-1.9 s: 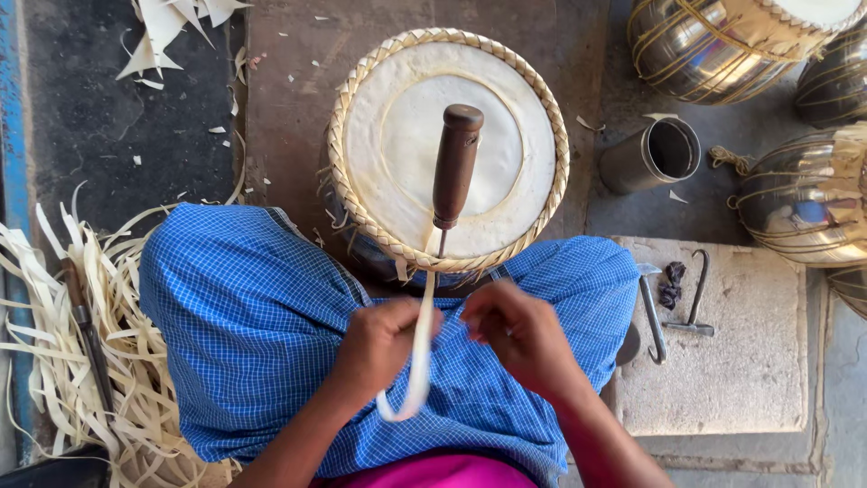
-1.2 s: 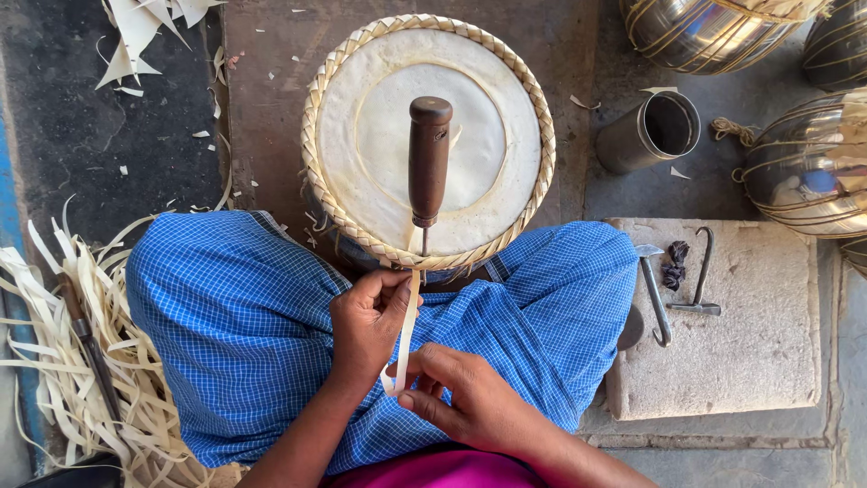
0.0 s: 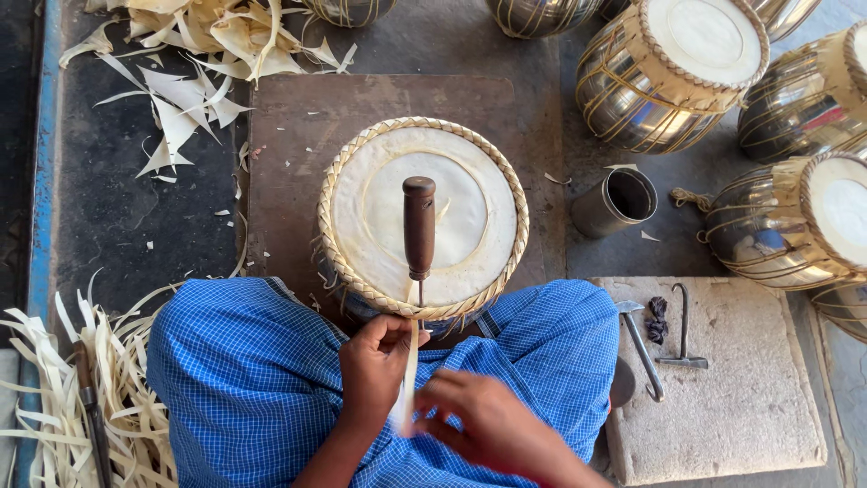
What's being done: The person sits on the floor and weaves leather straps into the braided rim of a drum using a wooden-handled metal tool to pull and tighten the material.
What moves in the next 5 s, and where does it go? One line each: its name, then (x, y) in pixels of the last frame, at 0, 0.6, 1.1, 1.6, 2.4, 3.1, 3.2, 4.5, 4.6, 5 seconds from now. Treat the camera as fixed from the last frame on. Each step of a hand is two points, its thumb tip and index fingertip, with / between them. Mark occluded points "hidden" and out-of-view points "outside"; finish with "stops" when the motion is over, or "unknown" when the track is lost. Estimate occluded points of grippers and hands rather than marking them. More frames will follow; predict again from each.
wooden-handled metal hook tool: (419, 230) (419, 230) (432, 205) (448, 304) (666, 232) (498, 251) (489, 244) (540, 338) (542, 356) (471, 411)
long pale leather strap: (408, 386) (429, 391) (433, 379) (431, 378) (558, 198) (467, 203) stops
left hand: (418, 331)/(413, 328) (420, 339)/(408, 332) (420, 329)/(440, 322) (427, 325)/(415, 307) (440, 280)/(433, 274) (440, 342)/(429, 314) (441, 342)/(430, 316) (438, 334)/(432, 316) (435, 331)/(429, 317) (429, 338)/(429, 321)
right hand: (421, 430)/(415, 414) (423, 253)/(441, 199) (438, 139)/(421, 129) (425, 319)/(435, 259) (679, 237)/(702, 205) (558, 244)/(558, 204) (547, 235)/(544, 197) (550, 367)/(513, 330) (559, 394)/(523, 355) (468, 422)/(481, 387)

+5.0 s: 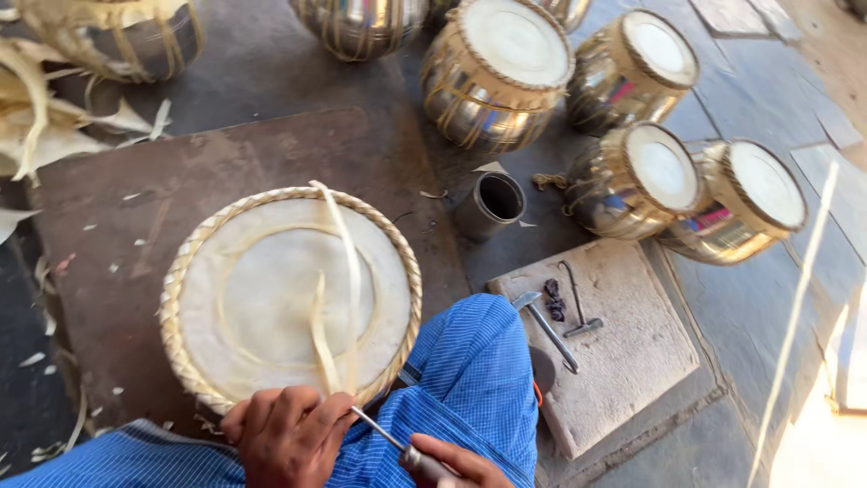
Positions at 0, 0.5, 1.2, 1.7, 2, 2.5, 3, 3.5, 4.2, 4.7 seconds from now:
wooden-handled metal hook tool: (423, 466) (407, 455) (416, 477) (416, 477) (416, 477) (397, 456) (395, 452) (396, 452) (404, 473) (449, 408)
short pale leather strap: (320, 332) (320, 332) (375, 415) (380, 398) (364, 404) (319, 370) (325, 368) (327, 372) (338, 370) (371, 405)
left hand: (355, 414)/(349, 399) (316, 363)/(303, 350) (355, 393)/(351, 389) (362, 398)/(345, 399) (389, 427)/(378, 428) (324, 389)/(311, 394) (331, 384)/(321, 396) (341, 385)/(331, 391) (356, 389)/(346, 388) (347, 414)/(336, 401)
right hand: (424, 475)/(425, 434) (427, 468)/(405, 422) (421, 364)/(386, 378) (411, 413)/(395, 420) (396, 424)/(395, 416) (376, 472)/(365, 418) (376, 465)/(366, 417) (379, 465)/(368, 419) (393, 465)/(360, 443) (418, 413)/(411, 401)

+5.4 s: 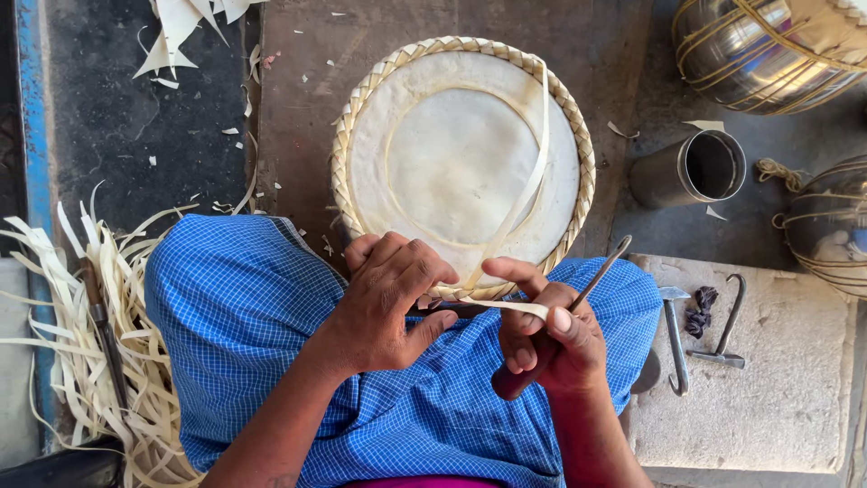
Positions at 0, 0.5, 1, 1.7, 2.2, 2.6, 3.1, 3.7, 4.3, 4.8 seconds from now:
wooden-handled metal hook tool: (545, 346) (564, 370) (678, 393) (798, 311) (631, 235) (586, 265) (625, 344) (505, 394) (504, 388) (526, 399)
long pale leather strap: (539, 165) (539, 165) (539, 165) (539, 165) (539, 165) (539, 165) (539, 165) (539, 165) (539, 165) (590, 162)
short pale leather strap: (508, 306) (498, 312) (488, 314) stops
left hand: (459, 323)/(454, 279) (481, 317)/(464, 284) (482, 325)/(470, 272) (485, 324)/(475, 288) (486, 314)/(477, 302) (488, 311)/(476, 299) (487, 318)/(478, 293) (482, 318)/(471, 289) (489, 271)/(472, 234) (534, 245)/(520, 231)
right hand: (565, 313)/(535, 328) (572, 319)/(549, 339) (704, 360)/(679, 343) outside (761, 260)/(749, 213) (696, 295)/(746, 279) (659, 381)/(619, 329) (550, 412)/(522, 366) (513, 389)/(495, 345) (536, 373)/(509, 338)

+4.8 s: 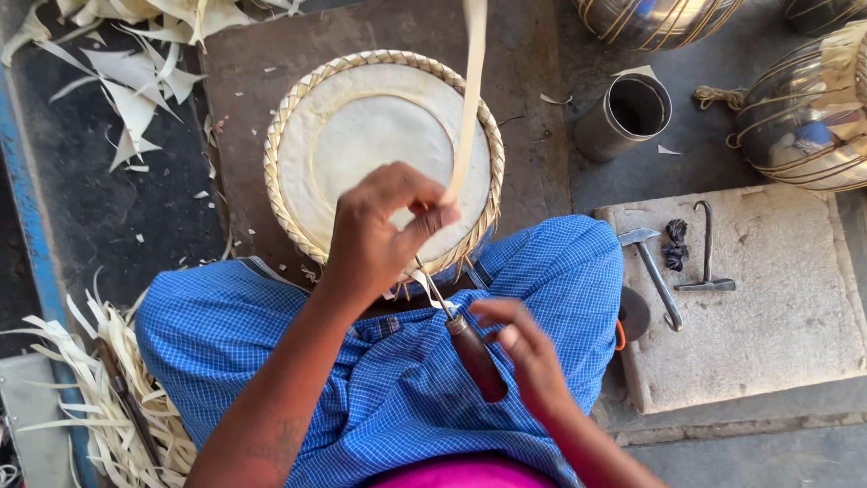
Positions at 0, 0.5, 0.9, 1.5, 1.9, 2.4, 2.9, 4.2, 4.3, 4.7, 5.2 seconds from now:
drum with pale braided rim: (383, 168) (383, 168) (383, 168) (383, 168) (383, 168) (383, 168) (383, 168) (371, 169) (367, 167) (365, 162) (375, 163)
wooden-handled metal hook tool: (471, 352) (471, 352) (471, 352) (471, 352) (471, 352) (471, 352) (454, 342) (479, 357) (479, 357) (479, 357) (468, 357)
long pale leather strap: (467, 122) (465, 277) (480, 243) (426, 255) (427, 231) (400, 167) (417, 188) (438, 200) (439, 196) (452, 220) (437, 193)
left hand: (455, 213)/(437, 203) (426, 237)/(431, 225) (440, 257)/(422, 249) (478, 299)/(476, 277) (473, 296)/(472, 286) (413, 252)/(402, 261) (398, 260)/(384, 261) (421, 264)/(412, 264) (424, 263)/(415, 265) (423, 271)/(413, 264) (424, 273)/(417, 266)
right hand: (505, 335)/(480, 312) (491, 314)/(465, 313) (498, 307)/(478, 303) (474, 330)/(468, 303) (482, 305)/(488, 288) (487, 283)/(484, 260) (443, 351)/(446, 304) (506, 372)/(509, 349) (511, 372)/(514, 349) (562, 390)/(570, 365) (465, 332)/(445, 333)

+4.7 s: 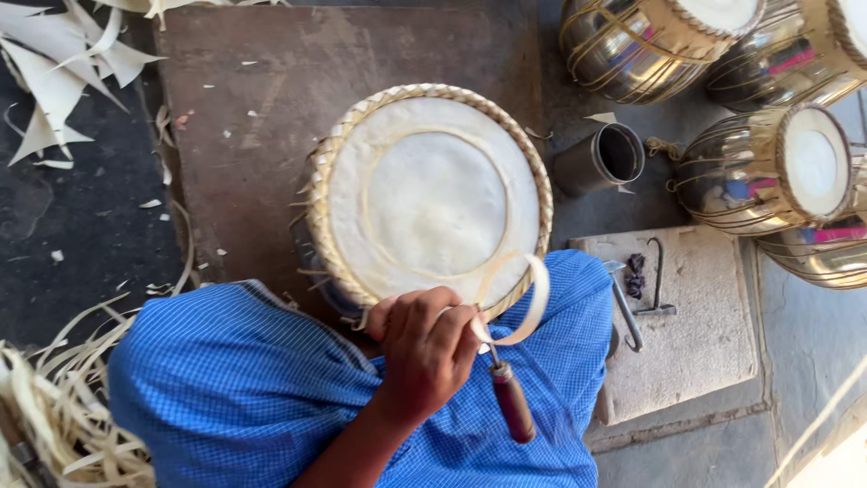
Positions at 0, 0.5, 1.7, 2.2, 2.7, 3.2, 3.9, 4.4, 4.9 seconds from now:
drum with pale braided rim: (428, 206) (439, 208) (438, 207) (446, 205) (436, 201) (426, 192) (439, 145) stops
wooden-handled metal hook tool: (509, 396) (504, 396) (528, 354) (520, 350) (504, 374) (574, 360) (533, 273) (529, 261) (538, 260)
long pale leather strap: (538, 278) (503, 243) (529, 397) (477, 386) (453, 411) (535, 332) (554, 227) stops
short pale leather strap: (481, 342) (481, 342) (481, 342) (476, 333) (460, 326) (463, 263) (485, 52) (491, 58) (491, 58)
left hand: (477, 318)/(471, 311) (478, 319)/(468, 312) (459, 324)/(462, 308) (458, 327)/(465, 313) (444, 309)/(447, 299) (447, 256)/(447, 243) (487, 130)/(460, 145) (510, 174)/(458, 132) (512, 181)/(461, 145)
right hand: (557, 413)/(559, 388) (497, 371)/(469, 369) (505, 340)/(488, 334) (477, 362)/(483, 334) (460, 343)/(463, 337) (548, 299)/(535, 277) (525, 291)/(530, 239) (509, 282)/(529, 230) (522, 278)/(538, 228)

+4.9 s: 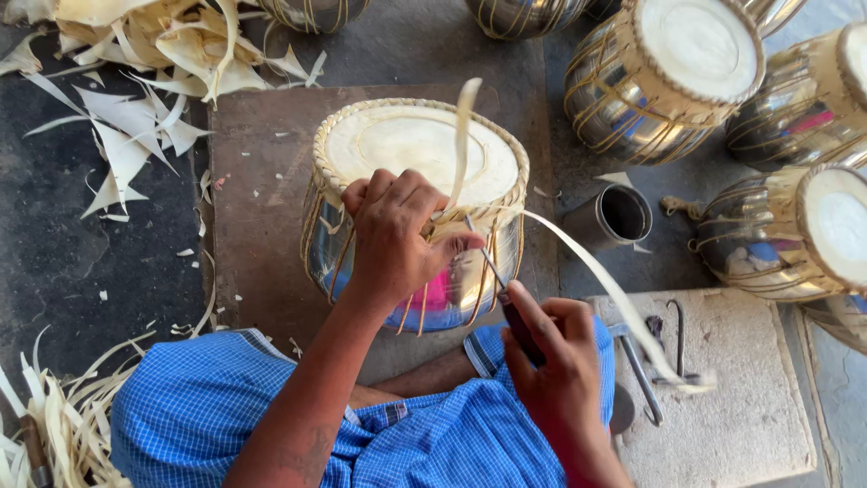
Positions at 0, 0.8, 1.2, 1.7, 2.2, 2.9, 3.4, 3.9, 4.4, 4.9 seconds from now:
drum with pale braided rim: (417, 207) (421, 215) (424, 245) (431, 277) stops
wooden-handled metal hook tool: (519, 323) (489, 303) (471, 364) (472, 388) (473, 417) (473, 417) (473, 417) (473, 417) (473, 417) (459, 394)
short pale leather strap: (462, 140) (462, 140) (462, 140) (482, 425) (487, 388) (469, 422) (450, 390) (458, 408) (460, 403) (464, 399)
left hand: (490, 244)/(443, 210) (483, 250)/(449, 226) (467, 317)/(462, 311) (459, 379)/(464, 380) (450, 367)/(438, 374) (461, 408)/(447, 411) (457, 390)/(446, 383) (450, 392)/(440, 398) (464, 394)/(449, 394) (470, 385)/(456, 385)
right hand: (509, 339)/(519, 289) (473, 324)/(487, 273) (457, 382)/(473, 331) (479, 411)/(467, 407) (490, 390)/(475, 372) outside (542, 420)/(533, 374) (493, 424)/(485, 391) (470, 390)/(470, 373) (446, 412)/(470, 377)

